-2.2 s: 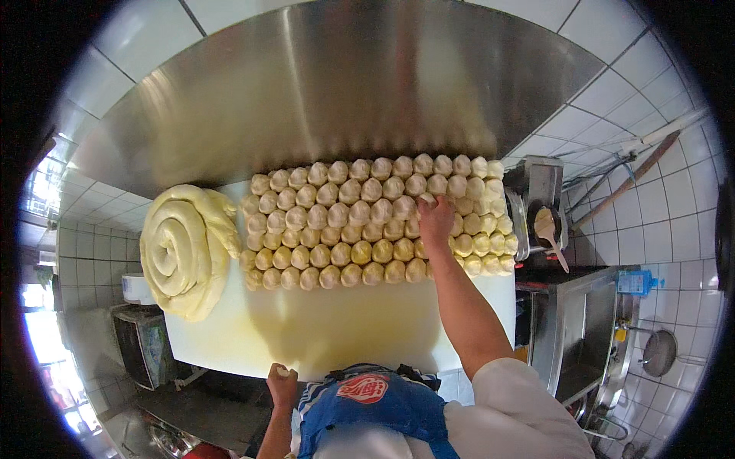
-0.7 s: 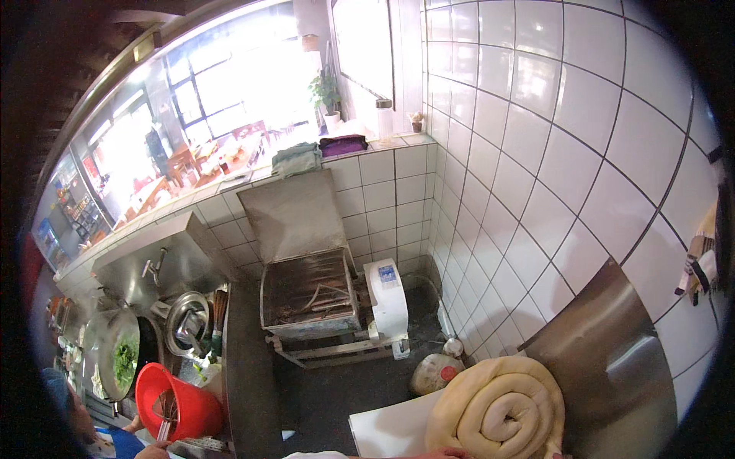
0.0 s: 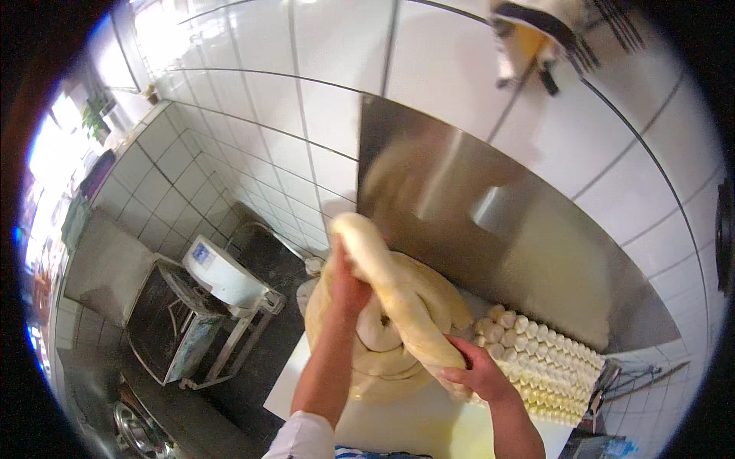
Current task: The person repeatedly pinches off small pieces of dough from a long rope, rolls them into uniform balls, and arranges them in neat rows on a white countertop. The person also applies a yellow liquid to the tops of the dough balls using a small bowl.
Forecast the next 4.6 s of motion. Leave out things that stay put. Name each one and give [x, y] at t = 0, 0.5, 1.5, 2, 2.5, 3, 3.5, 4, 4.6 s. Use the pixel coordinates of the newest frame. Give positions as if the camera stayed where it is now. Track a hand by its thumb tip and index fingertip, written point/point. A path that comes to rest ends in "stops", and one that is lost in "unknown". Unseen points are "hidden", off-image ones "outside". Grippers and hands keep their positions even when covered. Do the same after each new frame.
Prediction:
long coiled dough rope: [393, 301] [340, 421] outside [403, 452] [408, 452] [411, 453] [402, 457] [410, 451] [406, 446]
left hand: [337, 243]/[369, 235] [312, 435]/[308, 415] [479, 453]/[486, 433] [483, 448]/[480, 432] [482, 456]/[474, 442] [495, 439]/[492, 426] outside/[487, 450] [496, 442]/[495, 424] [475, 423]/[472, 403]
right hand: [440, 373]/[439, 337] [440, 458]/[436, 429] [518, 458]/[526, 449] [515, 439]/[513, 441] [521, 426]/[519, 428] [512, 431]/[512, 431] [501, 449]/[506, 441] [506, 437]/[512, 426] [500, 434]/[521, 420]

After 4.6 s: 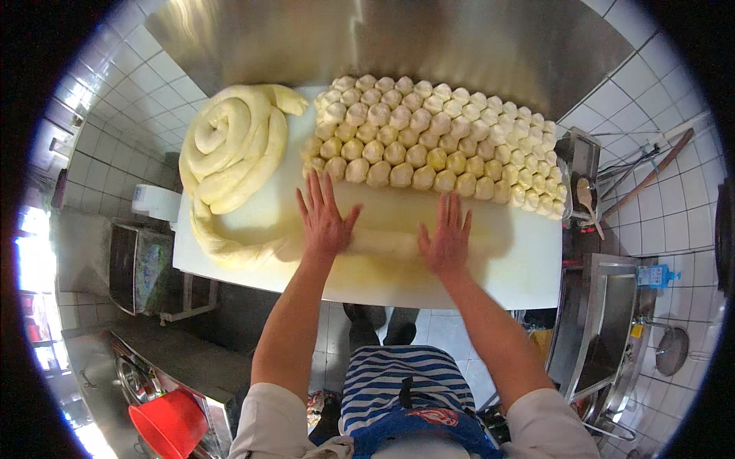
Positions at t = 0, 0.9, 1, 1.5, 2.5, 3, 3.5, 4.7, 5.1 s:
long coiled dough rope: [270, 250] [253, 262] [258, 266] [273, 260] [353, 247] [286, 258] [297, 247] [288, 260] [307, 248]
small dough ball: hidden hidden hidden hidden hidden hidden hidden [483, 203] [519, 159]
left hand: [362, 211]/[330, 177] [329, 265]/[316, 225] [324, 288]/[317, 254] [384, 277]/[388, 235] [474, 245]/[478, 225] [486, 238]/[480, 232] [470, 233]/[465, 222] [462, 225]/[458, 216] [459, 235]/[451, 225]
right hand: [422, 230]/[441, 201] [374, 260]/[381, 224] [412, 292]/[417, 258] [448, 282]/[459, 247] [485, 232]/[480, 235] [489, 217]/[488, 221] [504, 152]/[508, 151] [499, 185]/[500, 189] [517, 153]/[521, 158]

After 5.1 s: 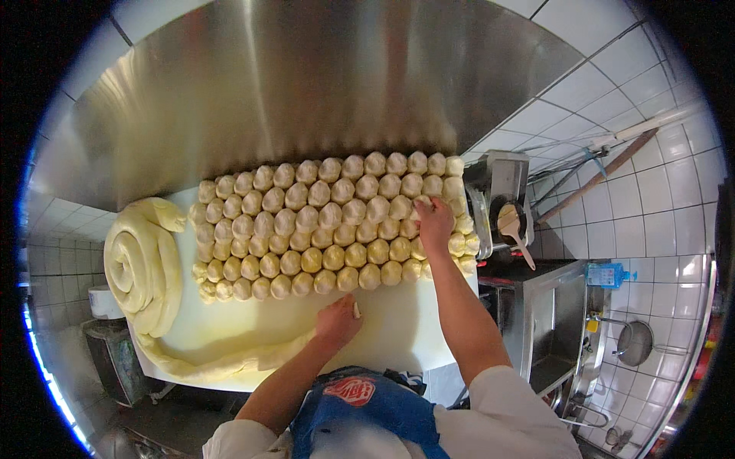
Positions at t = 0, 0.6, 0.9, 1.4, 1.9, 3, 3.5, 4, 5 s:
long coiled dough rope: [227, 366] [213, 371] [216, 368] [223, 368] [216, 373] [215, 375] [209, 373] [177, 363] [165, 371]
left hand: [359, 314]/[350, 304] [355, 336]/[348, 314] [358, 321]/[351, 312] [340, 316]/[332, 307] [347, 332]/[330, 303] [326, 317]/[315, 307] [349, 332]/[329, 305] [220, 382]/[210, 366] [248, 329]/[242, 321]
right hand: [417, 203]/[426, 201] [351, 315]/[353, 312] [354, 315]/[358, 311] [439, 208]/[444, 201] [328, 316]/[338, 306] [455, 207]/[457, 205] [348, 315]/[349, 303] [334, 326]/[340, 313] [235, 318]/[245, 316]

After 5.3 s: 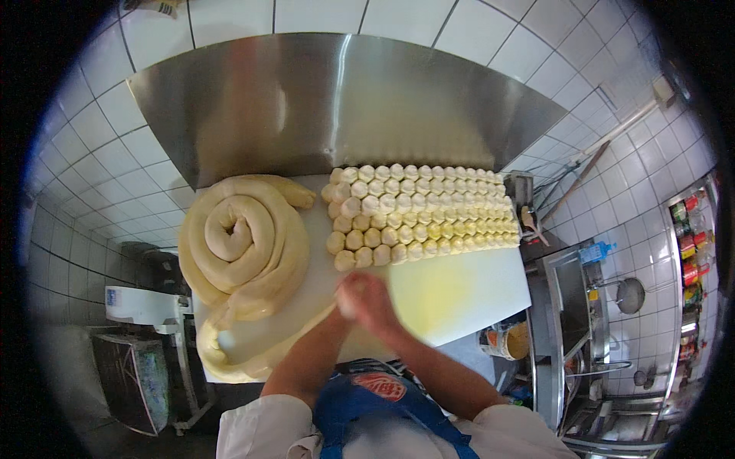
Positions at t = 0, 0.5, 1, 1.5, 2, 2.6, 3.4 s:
long coiled dough rope: [243, 369] [247, 369] [243, 368] [244, 367] [244, 369] [244, 367] [258, 360]
small dough ball: [348, 296] [345, 232] [341, 226] stops
left hand: [374, 296]/[367, 290] [374, 301]/[370, 292] [375, 312]/[362, 283] [368, 300]/[362, 298] [357, 300]/[350, 296] [372, 312]/[362, 290] [390, 293]/[385, 288]
right hand: [354, 275]/[358, 273] [343, 237]/[348, 232] [359, 290]/[365, 290] [364, 290]/[367, 291] [358, 229]/[367, 227] [364, 292]/[365, 294] [373, 228]/[386, 222]

